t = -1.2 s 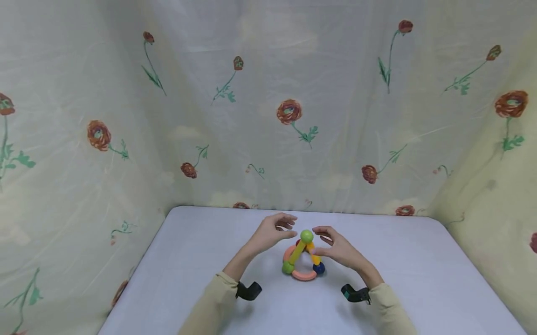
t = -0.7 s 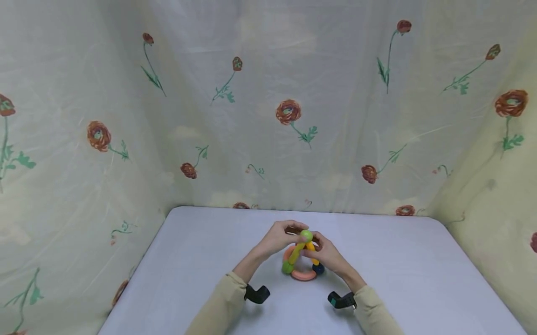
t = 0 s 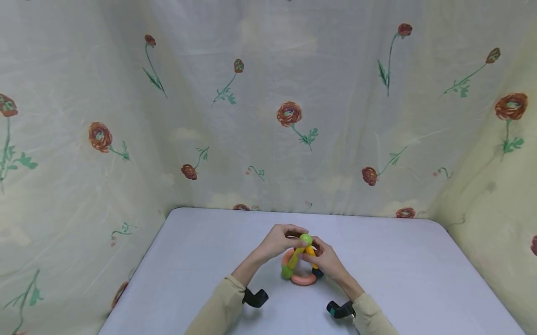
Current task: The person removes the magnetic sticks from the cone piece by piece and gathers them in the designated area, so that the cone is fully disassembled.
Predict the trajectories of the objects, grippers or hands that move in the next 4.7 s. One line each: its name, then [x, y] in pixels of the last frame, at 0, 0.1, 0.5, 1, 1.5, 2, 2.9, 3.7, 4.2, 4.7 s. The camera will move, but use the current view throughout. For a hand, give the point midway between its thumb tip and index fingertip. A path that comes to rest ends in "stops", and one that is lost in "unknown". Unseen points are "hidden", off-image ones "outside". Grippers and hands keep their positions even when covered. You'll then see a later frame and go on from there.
green ball: [305, 240] [306, 241] [306, 248] [305, 250] [305, 248] [303, 248] [292, 228] [285, 235] stops
left hand: [311, 234] [311, 235] [311, 241] [311, 243] [311, 244] [310, 243] [297, 222] [291, 229] [285, 230] [293, 252]

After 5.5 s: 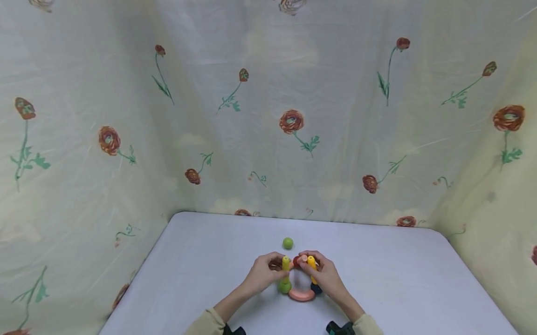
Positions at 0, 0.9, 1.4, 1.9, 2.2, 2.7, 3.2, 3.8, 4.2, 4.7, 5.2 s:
yellow straight stick: [286, 269] [264, 286] [267, 288] [267, 288] [267, 288] [267, 288] [267, 288] [267, 288] [267, 288] [266, 290] [262, 268]
orange straight stick: [313, 269] [313, 269] [313, 269] [320, 268] [324, 270] [328, 272] [338, 283] [338, 293] hidden hidden hidden
pink straight stick: [304, 259] [304, 259] [302, 260] [302, 262] [300, 271] [300, 285] stops
left hand: [294, 261] [272, 278] [297, 255] [309, 257] [307, 266] [305, 280] [304, 270] [302, 268] [286, 264] [277, 280] [271, 263]
right hand: [303, 252] [302, 251] [305, 250] [317, 254] [322, 255] [325, 261] [334, 272] [323, 267] [313, 273] stops

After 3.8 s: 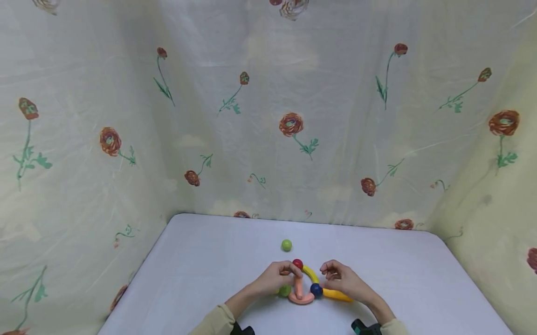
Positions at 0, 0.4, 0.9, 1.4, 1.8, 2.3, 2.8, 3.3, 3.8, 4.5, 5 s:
yellow straight stick: [266, 289] [266, 289] [265, 291] [261, 270] [261, 252] stops
pink straight stick: [299, 286] [298, 284] [298, 284] [298, 284] [298, 284] [298, 284] [298, 284] [300, 286] [301, 279] [287, 266] [259, 264]
left hand: [301, 269] [284, 265] [276, 282] [270, 265] [271, 247] [276, 245] [302, 265] [305, 273] [306, 270] [290, 262] [264, 261]
right hand: [322, 269] [312, 275] stops

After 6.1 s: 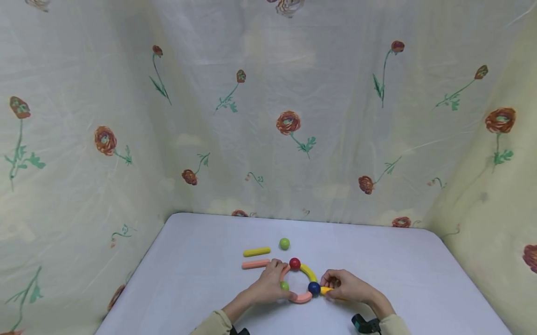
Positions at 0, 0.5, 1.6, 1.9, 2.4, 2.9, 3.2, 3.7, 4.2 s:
green ball: [284, 287] [284, 287] [284, 287] [284, 287] [283, 294] [312, 301] stops
red ball: [294, 264] [294, 264] [294, 264] [294, 264] [291, 266] [281, 276] [284, 283] stops
dark blue ball: [314, 288] [314, 288] [314, 288] [314, 288] [314, 285] [307, 269] stops
orange straight stick: [328, 290] [331, 291] [364, 257] [370, 261] stops
pink curved stick: [302, 298] [302, 298] [302, 298] [302, 298] [302, 299] [317, 286] [318, 289] [319, 287] [323, 289]
pink curved stick: [284, 272] [284, 272] [284, 272] [286, 278] [289, 289] [292, 299] [298, 304] stops
yellow curved stick: [309, 273] [309, 273] [309, 273] [309, 273] [304, 271] [293, 271] stops
left hand: [298, 274] [298, 274] [298, 273] [296, 257] [296, 259] [292, 274] [297, 273] stops
right hand: [325, 283] [327, 283] [354, 248] [333, 255] [315, 275] [312, 262] [314, 266] [317, 270] [321, 270]

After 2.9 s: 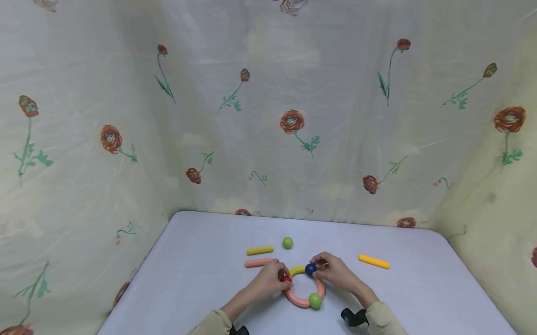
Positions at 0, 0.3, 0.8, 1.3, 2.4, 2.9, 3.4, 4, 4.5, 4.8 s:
green ball: [315, 301] [316, 300] [316, 300] [316, 300] [316, 300] [316, 299] [316, 298] [318, 262] [312, 243] [310, 244]
pink curved stick: [321, 286] [321, 288] [322, 287] [326, 289] [362, 286] stops
right hand: [315, 262] [317, 266] [321, 269] [325, 270] [350, 264] [318, 283] [318, 289] [321, 254] [317, 237] [315, 239]

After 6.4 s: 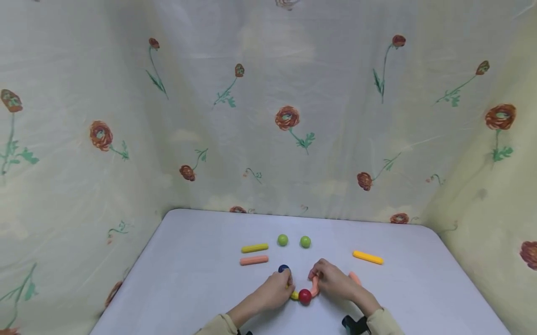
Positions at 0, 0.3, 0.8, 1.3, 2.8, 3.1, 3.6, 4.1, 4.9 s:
red ball: [305, 297] [305, 297] [306, 297] [306, 297] [307, 295] [311, 286] [319, 244] stops
pink curved stick: [315, 285] [315, 284] [315, 284] [319, 284] [337, 280] stops
left hand: [297, 279] [300, 280] [303, 289] [303, 289] [301, 288] [301, 289] [301, 289] [302, 289] [287, 264]
right hand: [316, 273] [317, 267] [318, 271] [324, 271] [305, 287] [310, 277] [322, 240] [323, 239] [295, 281]

